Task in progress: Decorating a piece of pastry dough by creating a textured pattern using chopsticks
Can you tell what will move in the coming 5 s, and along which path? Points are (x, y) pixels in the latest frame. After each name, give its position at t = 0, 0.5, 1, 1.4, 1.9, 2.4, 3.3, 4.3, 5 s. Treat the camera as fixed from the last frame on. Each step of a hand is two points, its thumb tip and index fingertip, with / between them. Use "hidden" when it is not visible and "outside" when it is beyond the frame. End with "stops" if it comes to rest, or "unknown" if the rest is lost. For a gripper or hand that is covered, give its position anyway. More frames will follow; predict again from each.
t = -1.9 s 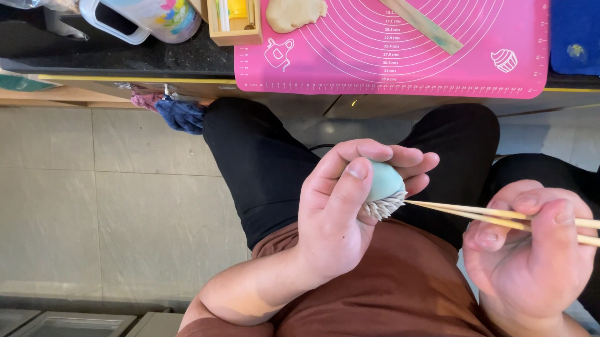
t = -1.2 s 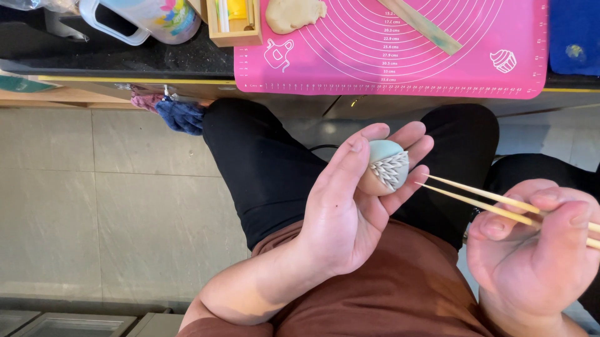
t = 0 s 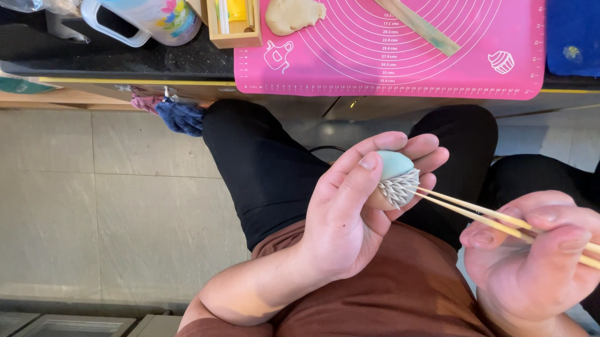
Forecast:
blue and beige textured dough ball: (394, 180) (393, 180) (391, 181) (386, 179) (377, 182) stops
pair of wooden chopsticks: (514, 226) (513, 225) (512, 226) (519, 228) (507, 214) (507, 213) (506, 211) (507, 213) (509, 215)
left hand: (376, 161)/(401, 141) (375, 161)/(401, 141) (373, 160)/(400, 141) (368, 161)/(393, 142) (363, 172)/(379, 153) (366, 177)/(383, 157) stops
right hand: (577, 235)/(539, 221) (574, 231)/(533, 222) (568, 233)/(532, 225) (587, 234)/(545, 223) (550, 197)/(514, 204) (547, 196)/(513, 204) (539, 188)/(505, 199) (538, 194)/(507, 204) (546, 198)/(514, 206)

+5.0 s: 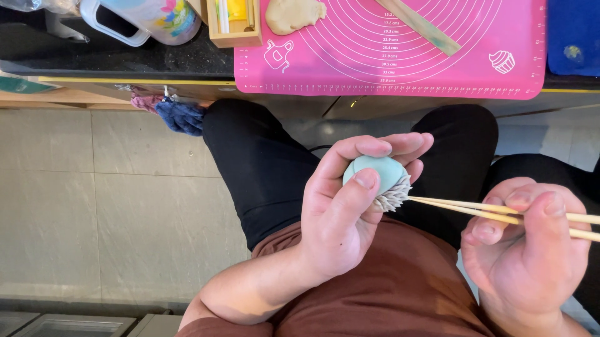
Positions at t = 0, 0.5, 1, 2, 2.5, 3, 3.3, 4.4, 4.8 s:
blue and beige textured dough ball: (382, 183) (381, 177) (374, 166) (378, 151) (383, 157) (402, 153) (404, 166) stops
pair of wooden chopsticks: (511, 214) (513, 214) (588, 127) outside outside outside (551, 236) (529, 243) (525, 242)
left hand: (371, 174)/(386, 156) (370, 164)/(385, 147) (356, 139)/(384, 132) (358, 137)/(383, 115) (361, 140)/(390, 124) (378, 127)/(418, 103) (376, 140)/(415, 120) (374, 148)/(404, 132) (373, 150)/(401, 131)
right hand: (549, 198)/(516, 206) (566, 202)/(524, 206) outside outside outside outside outside (585, 271)/(551, 241) (574, 269)/(544, 239)

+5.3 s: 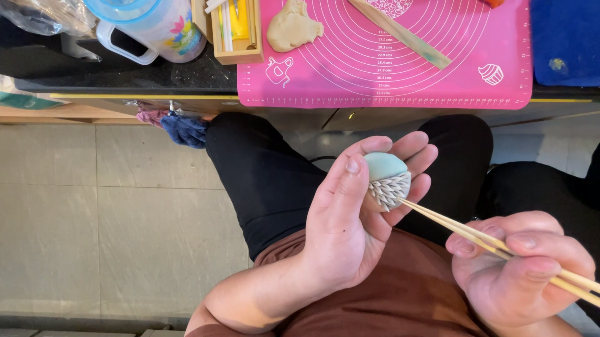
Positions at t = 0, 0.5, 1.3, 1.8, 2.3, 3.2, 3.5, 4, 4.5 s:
blue and beige textured dough ball: (386, 181) (377, 178) (374, 181) (373, 182) (371, 182) (375, 183) stops
pair of wooden chopsticks: (502, 248) (514, 237) (506, 225) (504, 224) (498, 222) (496, 219) (498, 221) (500, 223) (503, 223)
left hand: (357, 161)/(387, 147) (348, 159)/(375, 146) (346, 174)/(364, 152) (347, 177)/(362, 154) (346, 178)/(361, 155) (347, 172)/(365, 154) stops
right hand: (546, 272)/(522, 246) (575, 244)/(541, 235) (549, 218)/(525, 219) (537, 210)/(509, 210) (529, 209)/(500, 210) (526, 201)/(495, 209) (526, 205)/(499, 210) (526, 207)/(502, 212) (530, 209)/(505, 216)

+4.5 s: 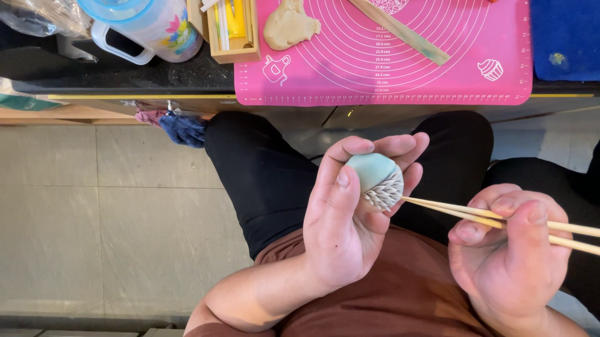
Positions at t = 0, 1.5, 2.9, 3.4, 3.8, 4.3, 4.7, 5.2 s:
blue and beige textured dough ball: (377, 182) (386, 173) (392, 176) (394, 177) (394, 178) (394, 178) (393, 179) (387, 177)
pair of wooden chopsticks: (503, 221) (509, 203) (516, 231) (516, 231) (515, 230) (514, 230) (514, 230) (527, 225)
left hand: (347, 174)/(366, 153) (360, 148)/(394, 128) (369, 157)/(401, 137) (370, 158)/(403, 138) (369, 158)/(402, 138) (370, 159)/(400, 139) (368, 159)/(401, 139) (364, 167)/(389, 137)
right hand: (531, 206)/(506, 214) (557, 188)/(520, 192) (574, 246)/(538, 229) (571, 246)/(535, 227) (567, 242)/(532, 227) (563, 242)/(530, 228) (568, 242)/(531, 226) (594, 224)/(551, 219)

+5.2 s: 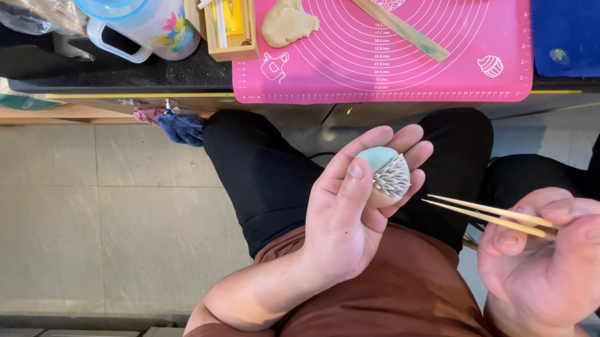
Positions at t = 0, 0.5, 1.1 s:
pair of wooden chopsticks: (525, 223) (515, 217) (514, 216)
right hand: (592, 222)/(550, 217) (561, 202)/(523, 207) (553, 200)/(517, 204)

